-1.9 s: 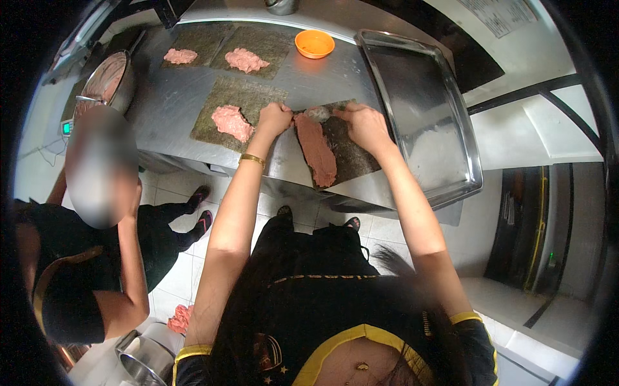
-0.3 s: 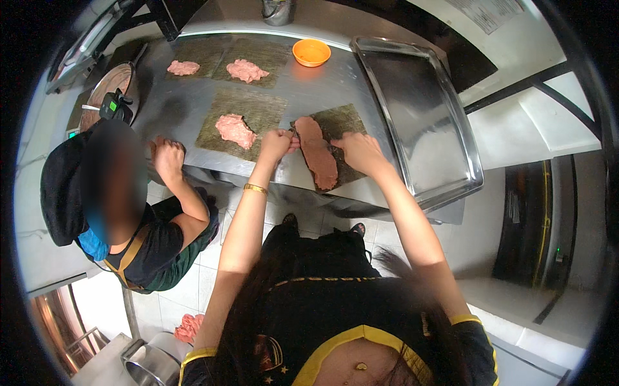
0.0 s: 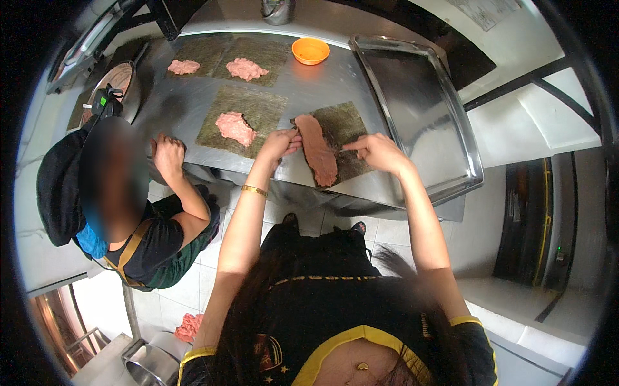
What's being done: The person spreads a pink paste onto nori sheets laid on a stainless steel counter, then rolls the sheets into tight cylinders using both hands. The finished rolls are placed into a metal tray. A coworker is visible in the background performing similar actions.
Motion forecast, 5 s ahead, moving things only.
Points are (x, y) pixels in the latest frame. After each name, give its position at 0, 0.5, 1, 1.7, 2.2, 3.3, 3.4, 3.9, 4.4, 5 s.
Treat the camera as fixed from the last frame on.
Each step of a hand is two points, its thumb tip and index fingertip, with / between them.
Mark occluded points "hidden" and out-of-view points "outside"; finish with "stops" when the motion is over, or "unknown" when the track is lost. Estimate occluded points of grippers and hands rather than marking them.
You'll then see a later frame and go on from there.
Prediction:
metal spoon: (337, 150) (334, 170) (327, 139) (338, 175) (326, 152) (337, 177) (336, 179) (347, 179) (351, 173) (357, 156)
left hand: (295, 130)/(299, 135) (294, 138)/(300, 145) (295, 137)/(305, 146) (298, 140)/(307, 147) (295, 146)/(304, 156) (296, 152)/(306, 162) (295, 152)/(306, 162) (297, 151)/(307, 161) (298, 152)/(308, 161) (294, 150)/(303, 157)
right hand: (364, 155)/(345, 148) (361, 167)/(343, 162) (357, 143)/(338, 138) (360, 177)/(347, 172) (353, 157)/(337, 150) (364, 182)/(347, 173) (364, 187)/(348, 177) (366, 184)/(356, 177) (377, 177)/(365, 170) (383, 161)/(366, 153)

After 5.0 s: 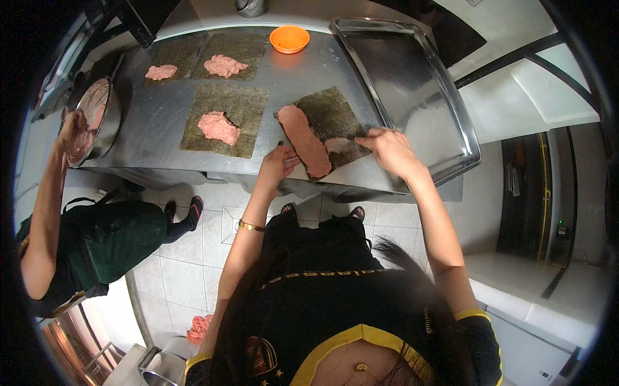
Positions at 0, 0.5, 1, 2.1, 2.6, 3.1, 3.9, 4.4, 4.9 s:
metal spoon: (347, 143) (320, 110) (315, 129) (317, 102) (322, 119) (313, 118) (352, 170) (334, 114) (336, 109)
left hand: (281, 143)/(292, 149) (282, 92)/(283, 90) (300, 100)/(302, 97) (297, 87)/(296, 93) (315, 98)/(313, 95) (316, 100)/(316, 94) (316, 99)/(317, 91) (281, 91)/(280, 94) (272, 111)/(271, 112)
right hand: (374, 146)/(357, 139) (347, 118)/(333, 110) (340, 130)/(322, 125) (336, 107)/(324, 102) (349, 130)/(335, 119) (336, 126)/(324, 118) (379, 182)/(365, 169) (345, 129)/(337, 124) (344, 122)/(337, 118)

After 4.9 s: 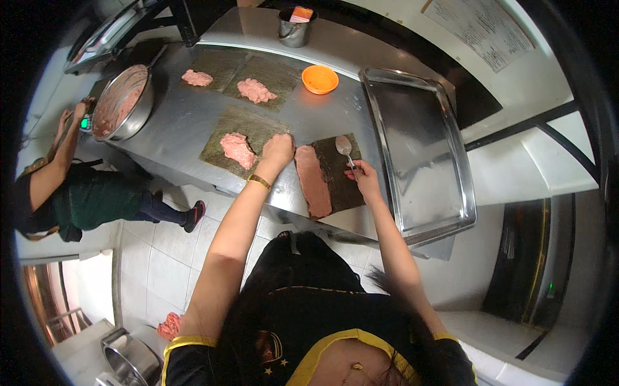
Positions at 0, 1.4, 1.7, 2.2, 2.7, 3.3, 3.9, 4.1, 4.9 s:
metal spoon: (348, 154) (362, 163) (354, 185) (338, 210) (346, 205) (327, 177) (322, 175) (318, 162) (333, 185)
left hand: (289, 145)/(289, 145) (339, 197)/(332, 179) (373, 227)/(362, 197) (369, 221)/(363, 195) (372, 220)/(365, 192) (378, 223)/(366, 194) stops
right hand: (353, 168)/(347, 164) (369, 181)/(363, 173) (367, 202)/(361, 190) (360, 222)/(348, 209) (364, 221)/(354, 206) (337, 197)/(333, 181) (335, 194)/(331, 179) (329, 177)/(323, 164) (349, 208)/(347, 190)

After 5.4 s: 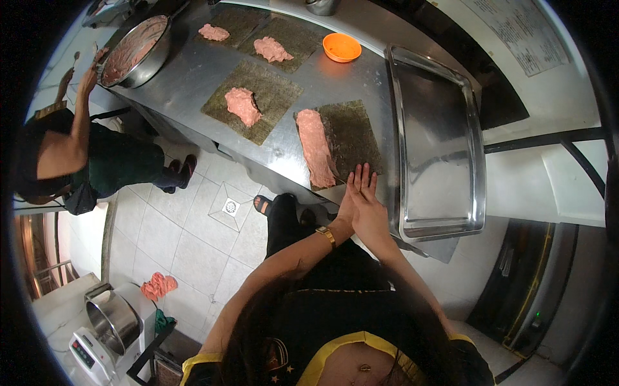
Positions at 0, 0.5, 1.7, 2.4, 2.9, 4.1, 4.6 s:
metal spoon: (339, 179) (335, 191) (331, 180) (331, 150) (365, 94) (329, 108) (340, 106)
left hand: (377, 205)/(371, 173) (380, 206)/(372, 174) (381, 205)/(375, 174) (385, 208)/(373, 175) (386, 208)/(376, 174) (387, 196)/(375, 164) (387, 196)/(374, 164)
right hand: (350, 205)/(350, 179) (358, 215)/(346, 195) (361, 194)/(347, 181) (361, 151)/(347, 145) (374, 125)/(366, 114) (351, 107)/(341, 103) (361, 106)/(356, 107)

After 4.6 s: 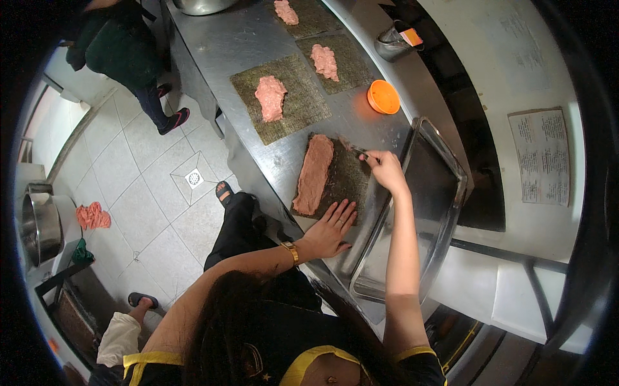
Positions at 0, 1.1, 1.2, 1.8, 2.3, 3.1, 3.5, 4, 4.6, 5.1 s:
metal spoon: (352, 148) (350, 149) (349, 148) (343, 133) (337, 150) (330, 173) (347, 183) (341, 183) (339, 184) (335, 182)
right hand: (371, 157)/(364, 155) (367, 153)/(356, 150) (368, 151)/(357, 147) (361, 132)/(350, 131) (359, 158)/(346, 150) (343, 193)/(338, 181) (343, 203)/(339, 194) (338, 205)/(336, 197) stops

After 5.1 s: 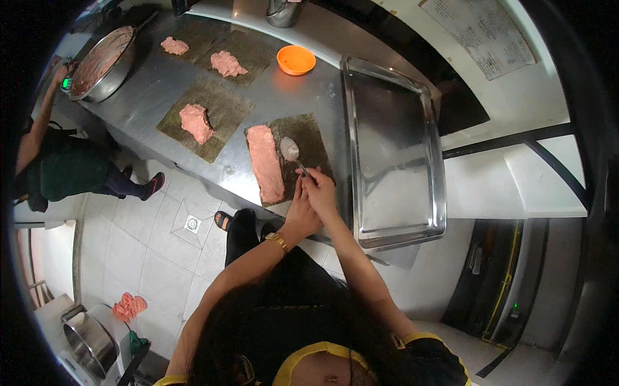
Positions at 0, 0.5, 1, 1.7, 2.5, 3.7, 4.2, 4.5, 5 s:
metal spoon: (295, 158) (293, 192) (291, 203) (288, 170) (296, 190) (285, 178) (306, 194) (289, 193) (284, 175)
left hand: (329, 207)/(326, 178) (325, 225)/(323, 196) (325, 225)/(323, 198) (331, 228)/(324, 200) (329, 231)/(323, 202) (332, 235)/(327, 203) (332, 233)/(322, 202) stops
right hand: (306, 177)/(303, 167) (321, 202)/(312, 191) (313, 215)/(305, 201) (309, 186)/(303, 169) (317, 204)/(311, 187) (306, 190)/(302, 176) (325, 201)/(319, 187) (314, 194)/(300, 183) (311, 174)/(294, 168)

